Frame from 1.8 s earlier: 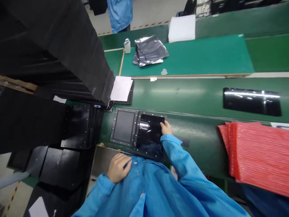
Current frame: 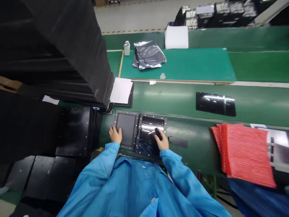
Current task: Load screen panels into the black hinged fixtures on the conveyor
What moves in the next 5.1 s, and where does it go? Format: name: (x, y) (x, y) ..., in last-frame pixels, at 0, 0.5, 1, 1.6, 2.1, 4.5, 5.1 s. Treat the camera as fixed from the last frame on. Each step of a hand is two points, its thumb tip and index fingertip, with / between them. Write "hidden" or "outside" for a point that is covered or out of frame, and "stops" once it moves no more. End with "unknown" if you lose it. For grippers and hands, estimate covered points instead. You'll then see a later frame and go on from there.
black hinged fixture: (138, 133) (147, 140) (153, 138) hidden hidden hidden hidden
glossy black screen panel: (151, 136) (161, 129) hidden hidden hidden hidden hidden
black hinged fixture: (74, 131) (74, 131) (74, 131) (145, 140) (154, 139) (138, 132) (138, 132)
left hand: (122, 127)/(116, 125) (155, 159)/(153, 158) (94, 127)/(91, 122) (132, 131)/(133, 130) (169, 154)/(160, 136) outside outside
right hand: (155, 133)/(156, 127) (156, 138)/(154, 139) (159, 135)/(157, 132) (155, 135)/(156, 133) (172, 144)/(173, 137) unknown

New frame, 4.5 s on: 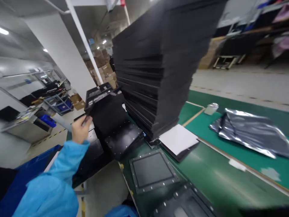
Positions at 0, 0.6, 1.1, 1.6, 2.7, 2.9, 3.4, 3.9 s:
black hinged fixture: (174, 190) (174, 190) (174, 190) (174, 190) (174, 190) (174, 190) (167, 191) (174, 208)
left hand: (93, 117)/(93, 117) (101, 91)/(96, 95) (140, 183)/(129, 188) outside/(161, 199) outside outside (156, 181)/(159, 174) (155, 178)/(157, 186)

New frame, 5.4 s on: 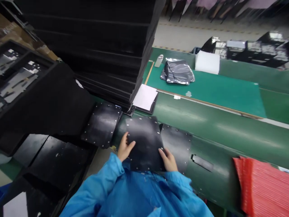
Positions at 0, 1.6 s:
black hinged fixture: (144, 143) (182, 152)
left hand: (133, 141)/(127, 132) (194, 175)/(186, 150)
right hand: (157, 147)/(156, 146) (194, 165)/(189, 157)

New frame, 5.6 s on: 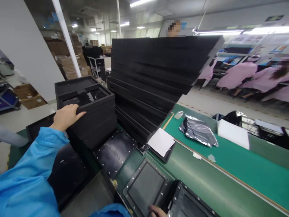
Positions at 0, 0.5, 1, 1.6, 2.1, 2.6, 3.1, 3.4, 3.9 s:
black hinged fixture: (169, 196) (169, 196) (169, 196) (169, 196) (169, 196) (169, 196) (169, 196) (163, 201) (169, 211)

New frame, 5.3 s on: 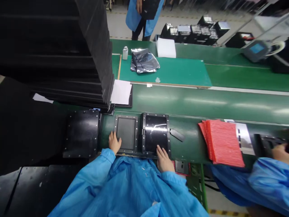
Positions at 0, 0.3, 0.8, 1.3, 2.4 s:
black hinged fixture: (141, 134) (147, 135) (160, 139) (161, 139) (156, 135)
black hinged fixture: (82, 134) (82, 134) (82, 134) (82, 134) (89, 141)
left hand: (122, 138)/(118, 131) (128, 137)/(128, 133) (156, 155)/(153, 145) (145, 156)/(141, 149) (82, 146)/(78, 143)
right hand: (157, 157)/(152, 146) (155, 157)/(151, 151) (167, 139)/(165, 145) (169, 119)/(165, 116) (105, 133)/(107, 132)

